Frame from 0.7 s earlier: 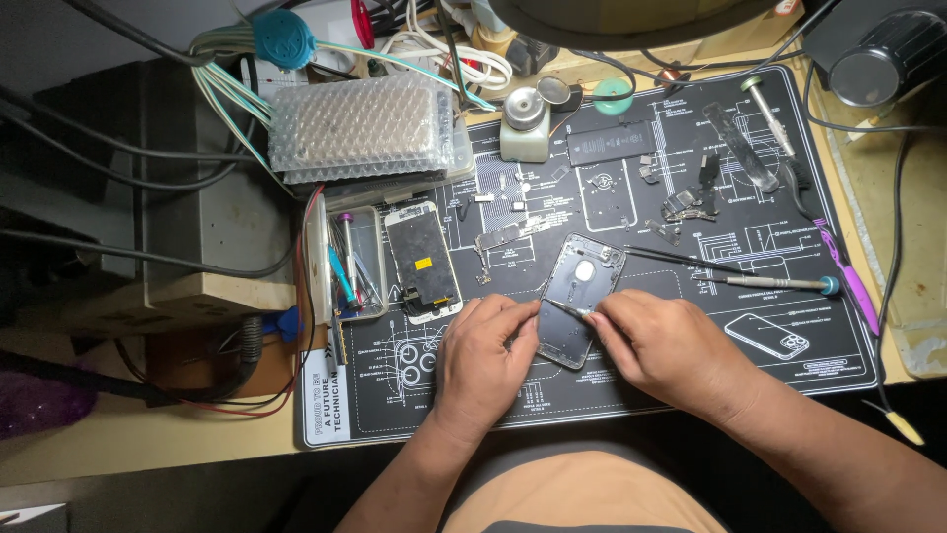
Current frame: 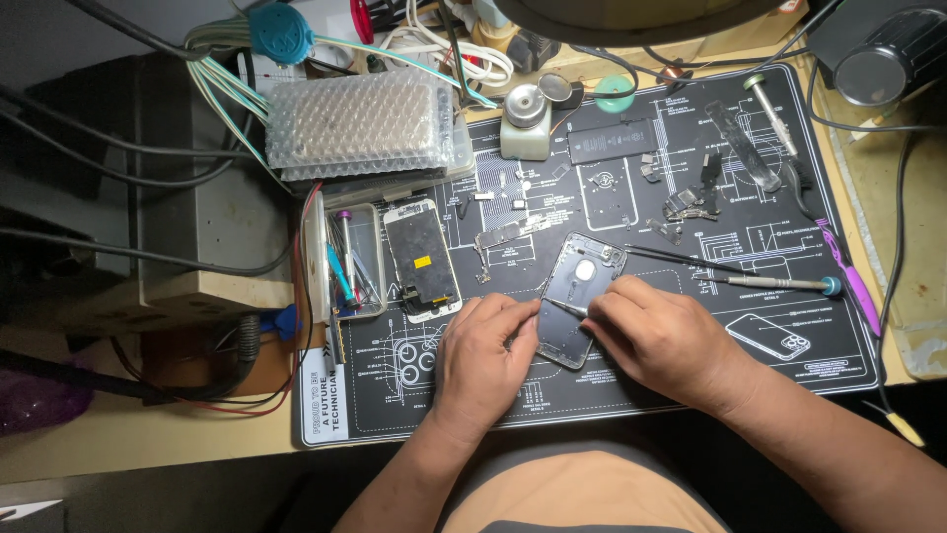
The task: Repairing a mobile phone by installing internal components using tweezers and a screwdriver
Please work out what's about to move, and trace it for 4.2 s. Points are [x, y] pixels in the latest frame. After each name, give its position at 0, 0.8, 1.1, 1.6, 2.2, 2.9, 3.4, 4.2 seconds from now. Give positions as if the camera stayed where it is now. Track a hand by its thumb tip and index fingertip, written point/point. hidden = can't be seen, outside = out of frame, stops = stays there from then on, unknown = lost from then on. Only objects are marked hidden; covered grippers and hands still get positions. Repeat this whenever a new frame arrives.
silver screwdriver with black cap: [582, 314] [583, 312] [587, 314] [623, 336] [683, 263] [648, 262] stops
black tweezers: [685, 259] [685, 259] [685, 259] [685, 259] [685, 259] [647, 261] [643, 265] [578, 290]
left hand: [531, 318]/[540, 308] [530, 319]/[539, 305] [531, 320]/[540, 306] [532, 322]/[544, 310] [513, 315]/[532, 270] [508, 299]/[520, 314] [520, 284]/[516, 291] [511, 297]/[526, 301]
right hand: [594, 324]/[594, 314] [591, 321]/[598, 315] [592, 319]/[598, 321] [620, 330]/[620, 318] [697, 255]/[696, 241] [672, 271]/[678, 266] [663, 255]/[679, 258] [599, 297]/[587, 279]

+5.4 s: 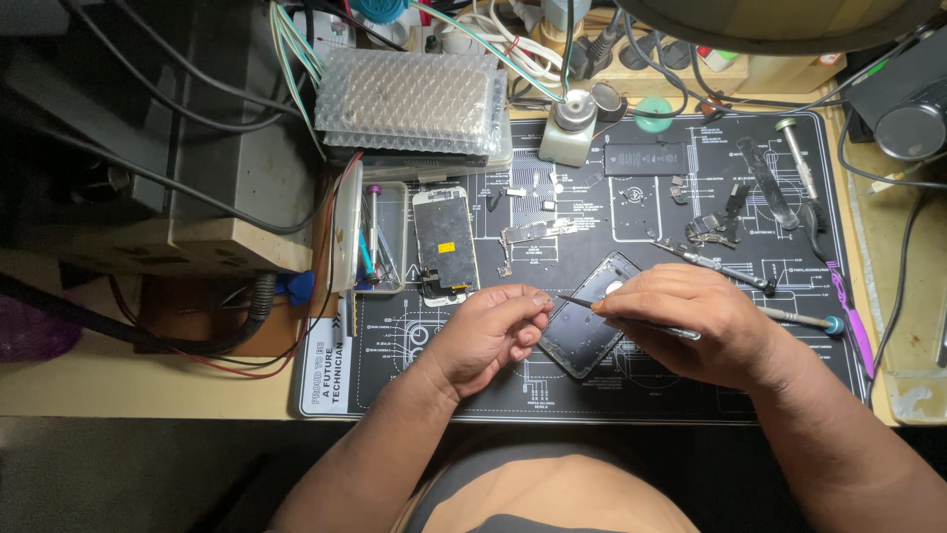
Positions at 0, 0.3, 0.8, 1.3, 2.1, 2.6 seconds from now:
black tweezers: [624, 314] [648, 299] [634, 303] [629, 301] [734, 263] [685, 286]
left hand: [545, 301]/[550, 308] [529, 310]/[534, 306] [539, 331]/[542, 313] [551, 321]/[552, 319] [549, 321]/[545, 331] [548, 321]/[544, 331]
right hand: [617, 328]/[602, 312] [635, 314]/[614, 301] [619, 318]/[600, 308] [608, 310]/[598, 311] [721, 305]/[706, 262] [709, 300]/[698, 281]

